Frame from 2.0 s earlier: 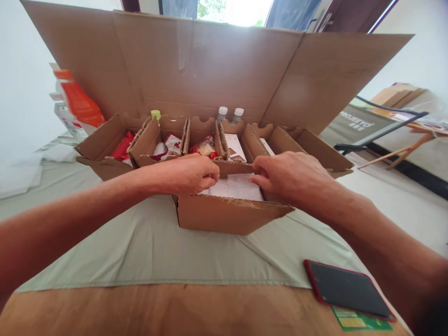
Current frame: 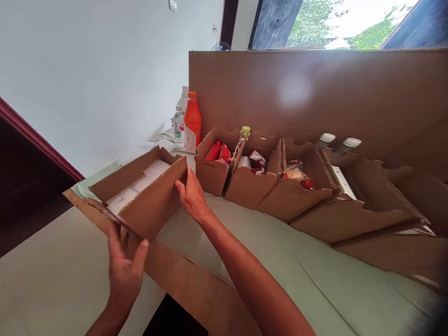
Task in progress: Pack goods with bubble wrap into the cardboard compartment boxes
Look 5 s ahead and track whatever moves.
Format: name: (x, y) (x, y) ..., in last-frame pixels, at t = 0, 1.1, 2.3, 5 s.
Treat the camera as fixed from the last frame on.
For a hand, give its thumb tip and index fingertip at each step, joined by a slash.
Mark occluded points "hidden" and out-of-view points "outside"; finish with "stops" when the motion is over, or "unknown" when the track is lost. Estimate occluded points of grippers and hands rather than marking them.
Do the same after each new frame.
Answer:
cardboard compartment box: (143, 194) (184, 150) (183, 143) (183, 143)
left hand: (148, 231)/(119, 211) (193, 173)/(167, 155) (186, 214)/(185, 202) unknown
right hand: (175, 184)/(184, 166) (185, 208)/(179, 203) (173, 271)/(172, 256) outside

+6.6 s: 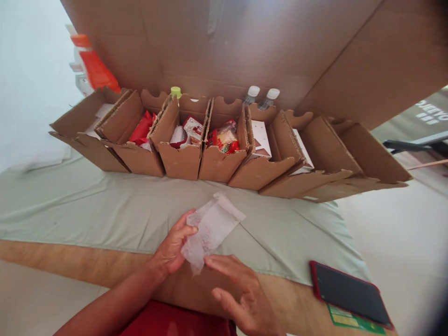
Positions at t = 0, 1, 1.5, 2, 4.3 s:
thin bubble wrap sheet: (211, 229) (210, 239) stops
long bubble wrap strip: (306, 174) (306, 174) (306, 174) (301, 167) (225, 287)
left hand: (200, 227)/(197, 212) (172, 221)/(166, 206) (203, 265)/(224, 257) (205, 267)/(222, 258) (150, 281)/(156, 278)
right hand: (219, 286)/(211, 264) (321, 229)/(315, 224) (312, 154)/(326, 155) (292, 170)/(296, 172) (286, 264)/(286, 255)

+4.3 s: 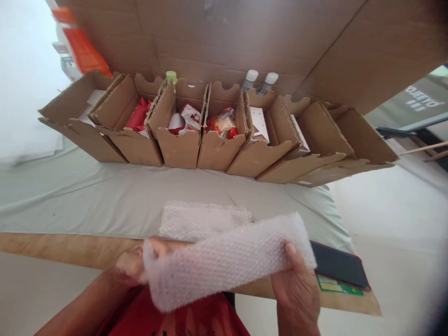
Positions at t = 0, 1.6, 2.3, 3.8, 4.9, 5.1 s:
long bubble wrap strip: (227, 261) (210, 199) stops
long bubble wrap strip: hidden hidden (193, 213) (217, 231) (212, 218) (212, 218)
left hand: (156, 259)/(161, 258) (202, 237)/(213, 225) (195, 221)/(205, 208) (157, 217)/(161, 211) (206, 237)/(214, 232) (206, 237)/(214, 231)
right hand: (281, 241)/(281, 234) (257, 128)/(267, 131) (221, 252)/(204, 249) (284, 235)/(285, 234) (218, 137)/(215, 138) (217, 135)/(214, 137)

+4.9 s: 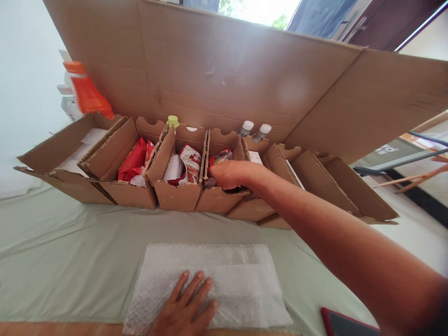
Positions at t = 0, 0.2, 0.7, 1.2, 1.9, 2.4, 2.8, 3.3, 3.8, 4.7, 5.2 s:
short bubble wrap sheet: (210, 183) (216, 190) (261, 239) outside outside outside outside (206, 274) (206, 270) stops
long bubble wrap strip: (174, 169) (174, 169) (174, 169) (174, 169) (174, 169) (174, 169) (174, 169) (174, 169) (174, 169) (187, 287) outside
left hand: (202, 311)/(213, 303) (203, 312)/(213, 303) (184, 331)/(200, 282) (179, 322)/(179, 285) outside outside outside/(173, 306) (181, 279)/(188, 254) (209, 313)/(207, 273) (173, 282)/(189, 254) outside/(180, 243)
right hand: (217, 183)/(214, 183) (216, 181)/(212, 182) (301, 265)/(283, 259) outside outside outside/(221, 304) (256, 319)/(253, 312) (251, 265)/(255, 249) (185, 155)/(181, 154) outside (246, 324)/(238, 328)

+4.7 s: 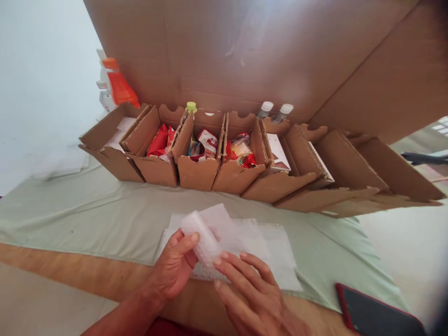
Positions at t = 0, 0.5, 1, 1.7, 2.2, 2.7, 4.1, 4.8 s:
long bubble wrap strip: (209, 235) (224, 261) (248, 278) (226, 265) stops
small bubble wrap sheet: (165, 158) (165, 158) (165, 158) (165, 154) (166, 151) hidden (229, 238) (231, 235)
left hand: (198, 231)/(209, 218) (205, 264)/(202, 204) (174, 257)/(176, 254) (155, 150)/(156, 154) (166, 157)/(165, 154) unknown
right hand: (236, 291)/(220, 284) (258, 258)/(250, 262) (315, 258)/(313, 258) (293, 251)/(294, 244) (296, 252)/(294, 247) (300, 259)/(297, 249) (261, 236)/(265, 224) (245, 246)/(246, 233)

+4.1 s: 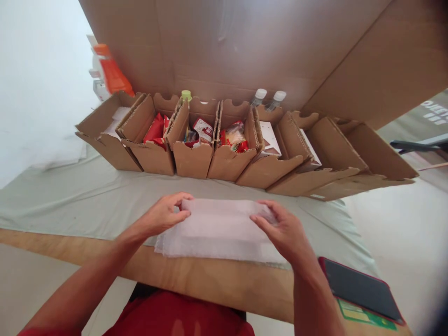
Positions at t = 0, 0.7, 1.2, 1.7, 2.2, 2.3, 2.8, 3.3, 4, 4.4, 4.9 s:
long bubble wrap strip: (221, 246) (221, 246) (221, 246) (221, 246) (221, 246) (221, 246) (220, 251) (213, 250) (216, 246) (216, 248) (224, 265)
white bubble wrap sheet: (117, 120) (117, 120) (124, 110) (223, 185) (222, 221) (222, 221) (218, 223) (218, 223) (218, 221) (214, 224) (216, 231)
left hand: (183, 213)/(190, 203) (96, 105)/(107, 108) (123, 109)/(120, 113) (199, 219)/(211, 218) (200, 247)/(213, 238) (200, 250)/(214, 238) (188, 220)/(185, 203) (189, 222)/(178, 220) (181, 212)/(177, 201) (174, 222)/(168, 214) (170, 218)/(167, 210)
right hand: (252, 214)/(256, 204) (238, 225)/(240, 215) (238, 224)/(239, 215) (284, 231)/(281, 223) (232, 241)/(227, 233) (239, 243)/(235, 232) (275, 226)/(279, 226) (258, 230)/(262, 230) (261, 229)/(262, 221) (259, 225)/(260, 224) (282, 240)/(281, 237)

